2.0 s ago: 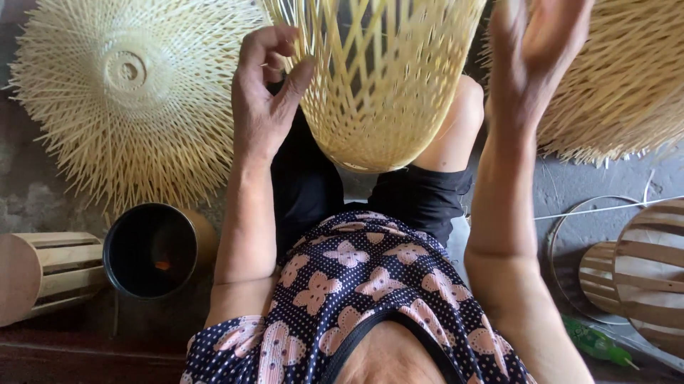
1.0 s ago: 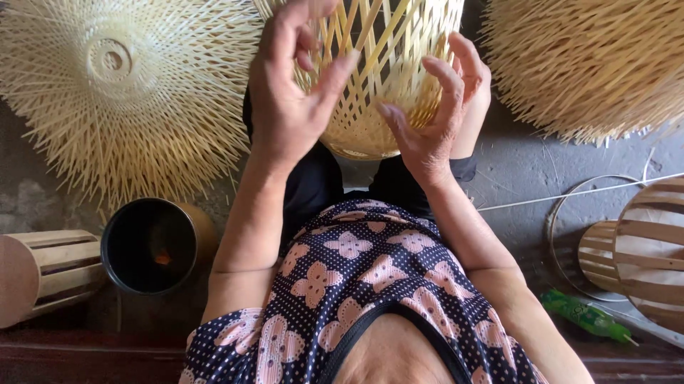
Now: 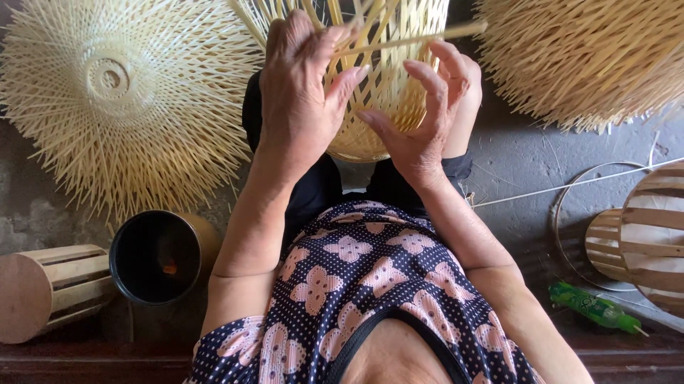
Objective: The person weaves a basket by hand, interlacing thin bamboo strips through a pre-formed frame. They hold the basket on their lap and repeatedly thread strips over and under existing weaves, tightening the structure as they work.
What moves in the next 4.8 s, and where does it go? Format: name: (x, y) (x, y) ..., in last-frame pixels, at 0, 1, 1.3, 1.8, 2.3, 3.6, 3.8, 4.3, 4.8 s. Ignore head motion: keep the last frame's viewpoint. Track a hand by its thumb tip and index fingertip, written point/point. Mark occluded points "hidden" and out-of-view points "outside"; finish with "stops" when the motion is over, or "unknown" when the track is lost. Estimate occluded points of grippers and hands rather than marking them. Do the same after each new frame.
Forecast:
left hand: (369, 65)/(349, 23) (368, 72)/(354, 80) (369, 70)/(353, 73) (362, 73)/(346, 39) (358, 58)/(346, 7) (371, 84)/(366, 75) (368, 86)/(359, 75) (368, 74)/(358, 70) (365, 75)/(355, 77)
right hand: (357, 115)/(411, 66) (391, 10)/outside (382, 37)/(394, 17) outside (422, 44)/(447, 37) (399, 20)/outside (384, 27)/(393, 0) (385, 40)/(399, 27) (372, 6)/outside

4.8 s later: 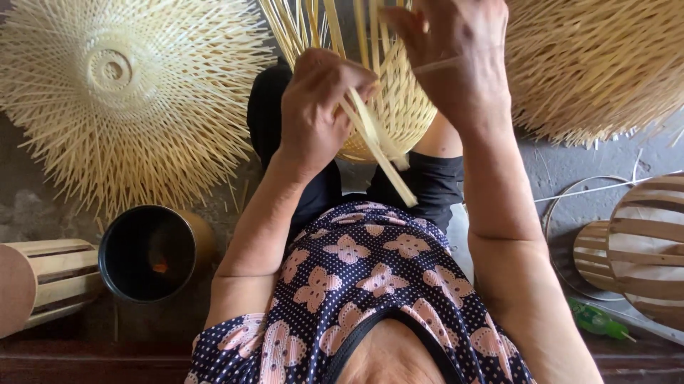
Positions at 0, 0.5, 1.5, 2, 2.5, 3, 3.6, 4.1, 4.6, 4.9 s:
partly woven bamboo basket: (383, 75) (382, 77) (408, 83) (399, 81) (397, 76) (397, 77) (398, 77) (397, 79) (393, 77) (387, 75)
left hand: (374, 82)/(366, 83) (380, 82)/(375, 86) (404, 109)/(410, 104) (406, 102)/(413, 85) (406, 103)/(410, 87) (403, 81)/(388, 70) (386, 76)/(378, 63) (392, 79)/(386, 70) (386, 72)/(389, 74) (387, 81)/(389, 80)
right hand: (387, 17)/outside (374, 27)/(386, 5) (412, 61)/(416, 38) (400, 38)/(406, 17) (397, 47)/(409, 26) (430, 43)/(446, 10) (421, 99)/(465, 36) (426, 78)/(447, 54) (387, 41)/(393, 15) (381, 41)/(401, 30)

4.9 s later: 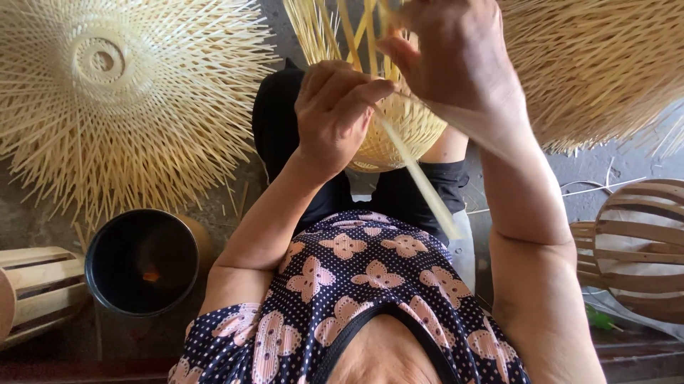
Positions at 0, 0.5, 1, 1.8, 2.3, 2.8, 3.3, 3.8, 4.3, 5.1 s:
partly woven bamboo basket: (387, 81) (391, 79) (385, 82) (385, 82) (389, 86) (392, 86) (393, 84) (395, 84) (397, 87) (415, 91)
left hand: (386, 87)/(388, 87) (386, 82)/(379, 77) (357, 58)/(328, 34) (365, 68)/(357, 55) (385, 84)/(377, 85) (385, 81)/(380, 87) (385, 82)/(375, 72) (384, 80)/(373, 68) (383, 85)/(369, 74) (396, 79)/(400, 45)
right hand: (383, 48)/(403, 38) (411, 34)/(423, 14) (434, 19)/(442, 19) (431, 17)/(444, 21) (422, 11)/(424, 3) (386, 45)/(411, 23) (406, 30)/(429, 19) (413, 106)/(455, 53) (399, 121)/(446, 64) (413, 112)/(438, 105)

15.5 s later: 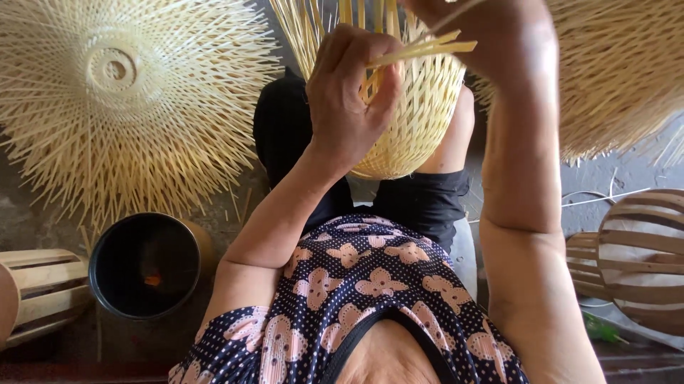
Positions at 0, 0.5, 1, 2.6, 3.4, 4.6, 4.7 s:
left hand: (393, 57)/(389, 54) (394, 60)/(391, 48) (348, 63)/(335, 42) (392, 85)/(379, 74) (396, 90)/(381, 88) (397, 91)/(390, 85) (395, 89)/(390, 83)

